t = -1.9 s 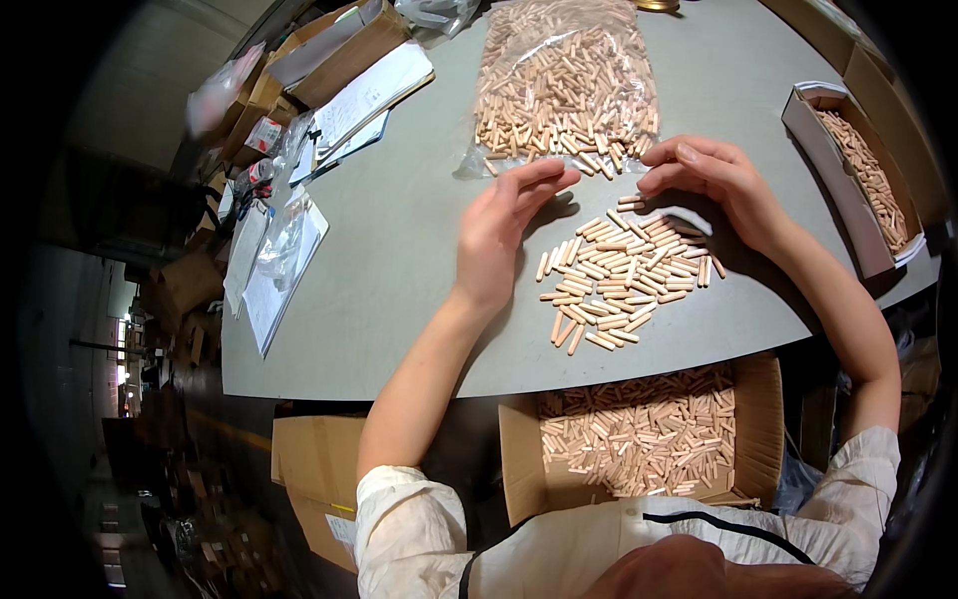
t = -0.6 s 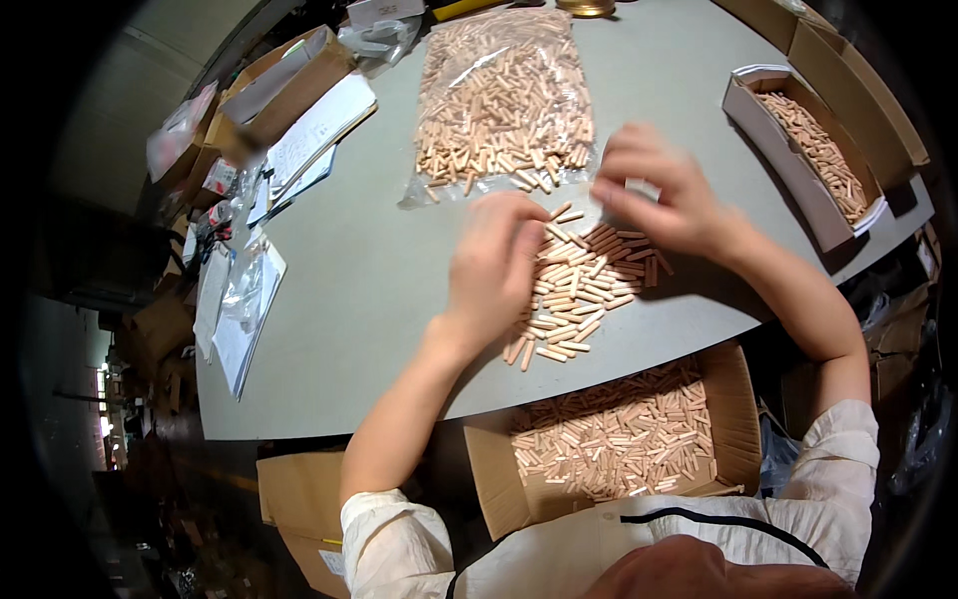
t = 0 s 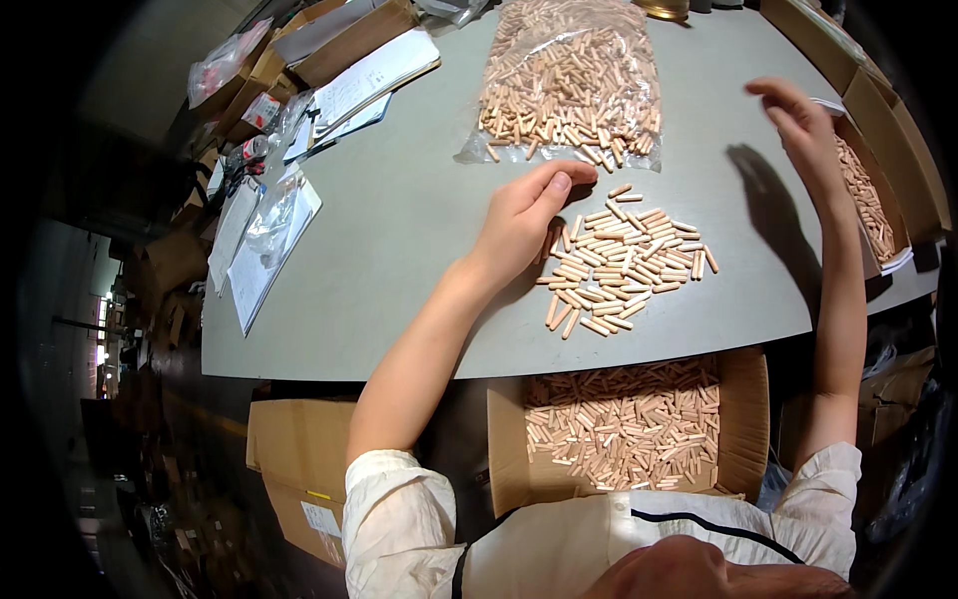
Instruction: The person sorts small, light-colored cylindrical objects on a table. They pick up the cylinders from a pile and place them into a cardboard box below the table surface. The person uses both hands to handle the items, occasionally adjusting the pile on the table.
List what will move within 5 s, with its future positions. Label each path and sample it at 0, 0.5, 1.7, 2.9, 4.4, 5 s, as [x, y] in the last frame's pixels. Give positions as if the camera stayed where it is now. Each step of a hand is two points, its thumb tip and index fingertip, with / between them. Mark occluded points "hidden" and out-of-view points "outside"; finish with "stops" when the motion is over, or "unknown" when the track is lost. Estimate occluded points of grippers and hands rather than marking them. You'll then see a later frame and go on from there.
pile of small wooden dowels: [621, 267] [609, 272] [632, 275] [653, 270] stops
left hand: [569, 174]/[594, 177] [539, 144]/[567, 141] [615, 236]/[618, 232] [536, 257]/[542, 220] [512, 326]/[527, 264] [524, 322]/[522, 260]
right hand: [770, 110]/[749, 90] [654, 267]/[614, 215] [647, 244]/[662, 232] [659, 205]/[638, 175] [668, 191]/[644, 169] [670, 176]/[648, 152]

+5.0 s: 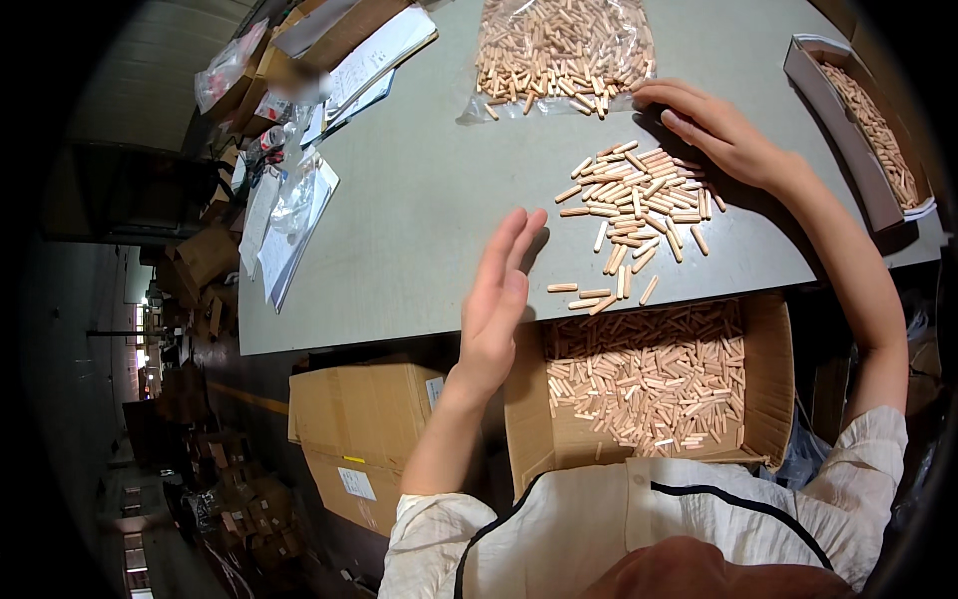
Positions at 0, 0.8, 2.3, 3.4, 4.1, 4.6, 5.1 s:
pile of small wooden dowels: [636, 202] [636, 202] [669, 196] [694, 217] hidden hidden hidden
pile of small wooden dowels: hidden hidden hidden hidden hidden [556, 67] [598, 103]
clear plastic bag of dowels: [564, 39] [564, 39] [564, 39] [564, 39] [564, 39] [564, 20] [568, 20]
left hand: [521, 270]/[519, 213] [561, 228]/[555, 176] [592, 155]/[618, 143] [699, 178]/[718, 180] [547, 92]/[558, 73] [576, 30]/[562, 19] [628, 78]/[607, 73]
right hand: [664, 118]/[639, 97] [665, 106]/[645, 93] [661, 106]/[644, 99] [672, 67]/[649, 85] [669, 66]/[658, 82] [675, 58]/[656, 63] [668, 66]/[655, 82]

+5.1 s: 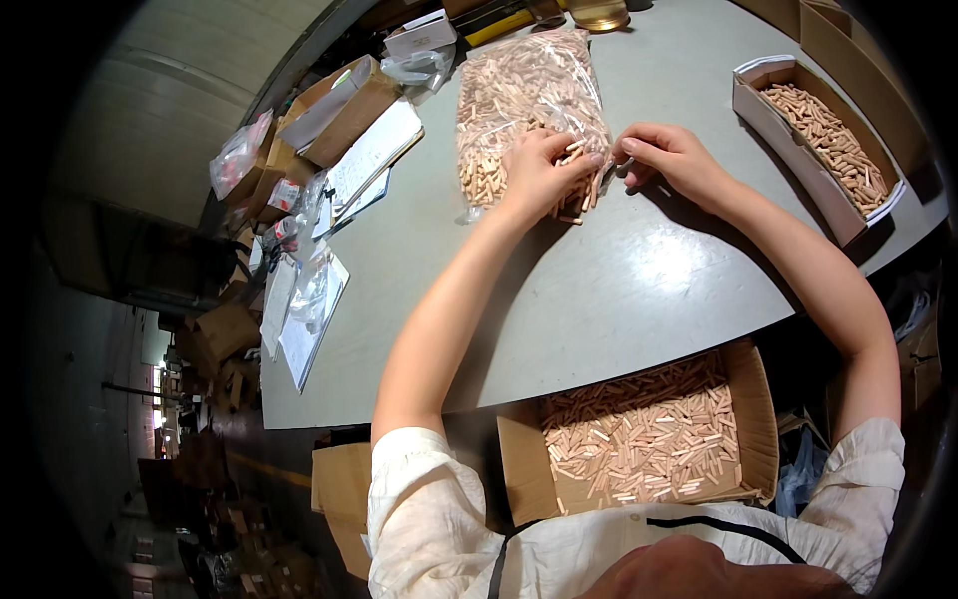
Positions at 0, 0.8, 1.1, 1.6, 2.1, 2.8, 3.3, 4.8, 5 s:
pile of small wooden dowels: [573, 183] [554, 258] [559, 257] [566, 249] [574, 256] [605, 270] [581, 254] stops
left hand: [593, 158]/[575, 155] [553, 372]/[475, 297] [576, 348]/[486, 276] [567, 327]/[530, 260] [486, 254]/[485, 245] [574, 246]/[578, 222] [475, 339]/[470, 299] [503, 315]/[500, 275] [515, 313]/[516, 270]
right hand: [624, 141]/[616, 158] [604, 306]/[573, 228] [606, 334]/[568, 252] [616, 317]/[576, 243] [610, 239]/[600, 214] [625, 217]/[617, 212] [752, 68]/[741, 48] [648, 161]/[639, 153] [648, 164]/[637, 154]

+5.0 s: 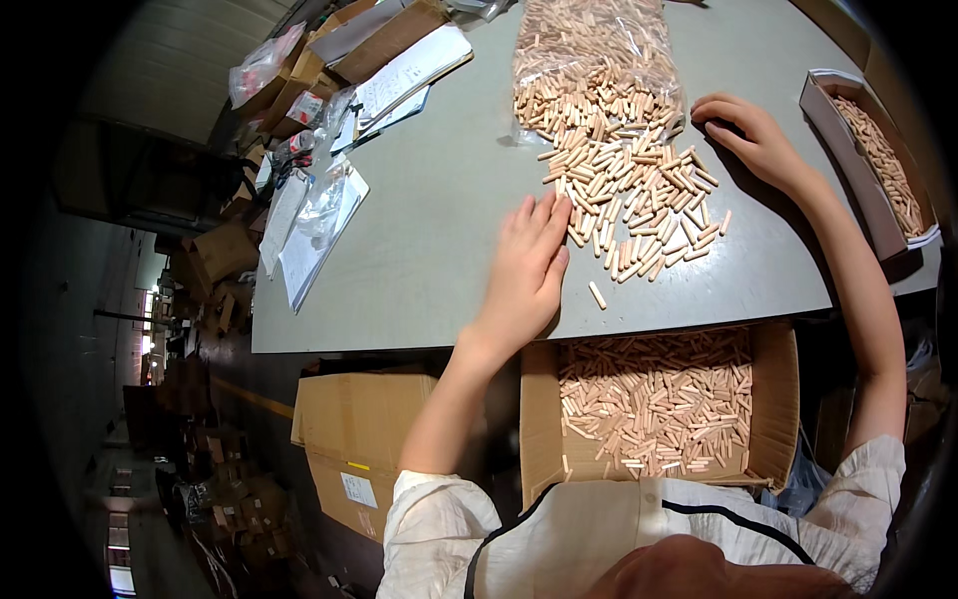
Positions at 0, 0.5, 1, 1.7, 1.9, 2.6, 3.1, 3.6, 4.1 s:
pile of small wooden dowels: [632, 202] [637, 203] [637, 203] [637, 203] [637, 203] [640, 194] [635, 201] [636, 188] [626, 178]
left hand: [556, 247]/[563, 203] [526, 246]/[531, 206] [564, 265]/[554, 261] [615, 194]/[612, 183] [542, 229]/[531, 194] [645, 357]/[650, 268] [615, 349]/[577, 252] [661, 372]/[683, 284] [693, 273]/[683, 182]
right hand: [711, 129]/[700, 118] [711, 126]/[700, 115] [716, 133]/[700, 118] [703, 156]/[700, 146] [798, 59]/[801, 50] [717, 131]/[698, 113] [716, 120]/[702, 100] [714, 119]/[704, 105] [706, 114]/[695, 98]

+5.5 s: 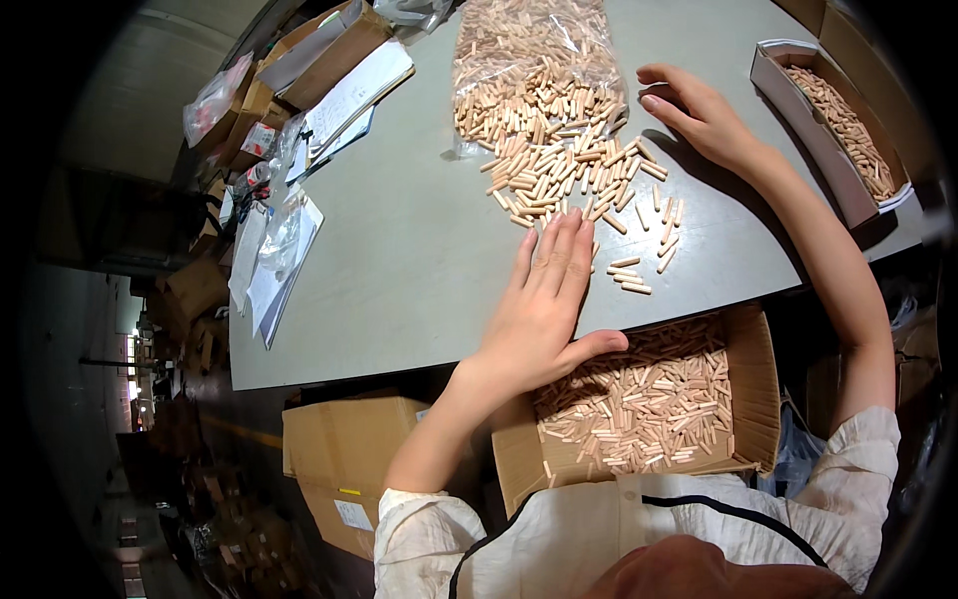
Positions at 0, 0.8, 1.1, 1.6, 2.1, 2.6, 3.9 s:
left hand: [624, 343]/[585, 225] [626, 345]/[593, 224] [632, 352]/[606, 229] [613, 414]/[649, 348] [708, 301]/[698, 213] [578, 221]/[584, 207] [639, 204]/[627, 148]
right hand: [648, 99]/[640, 76] [646, 100]/[638, 78] [644, 97]/[638, 75] [641, 105]/[639, 101] [649, 99]/[641, 85] [656, 109]/[650, 101] [775, 36]/[772, 26]

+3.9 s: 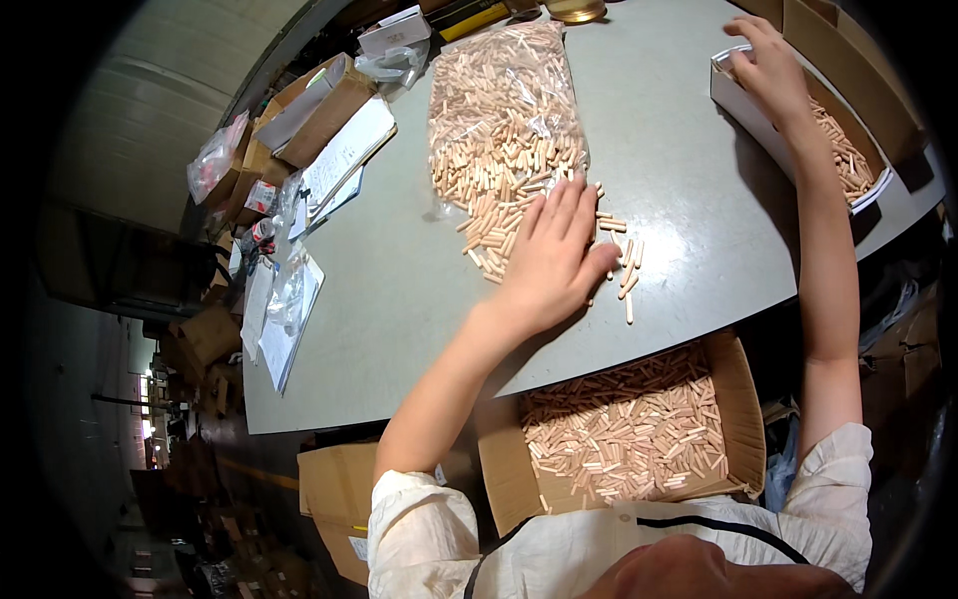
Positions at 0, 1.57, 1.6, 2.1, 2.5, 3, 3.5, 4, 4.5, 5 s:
left hand: [602, 249]/[587, 194] [570, 353]/[522, 273] [570, 353]/[521, 274] [451, 308]/[455, 280] [471, 314]/[458, 281] [482, 323]/[457, 282] [566, 362]/[561, 295] [597, 397]/[602, 325] [632, 387]/[636, 313] [658, 416]/[657, 307]
right hand: [726, 44]/[722, 34] [591, 260]/[572, 263] [592, 260]/[574, 262] [589, 259]/[579, 257] [594, 269]/[588, 265] [617, 177]/[595, 175] [736, 36]/[719, 23] [609, 180]/[598, 178] [609, 174]/[590, 169] [618, 173]/[599, 170]

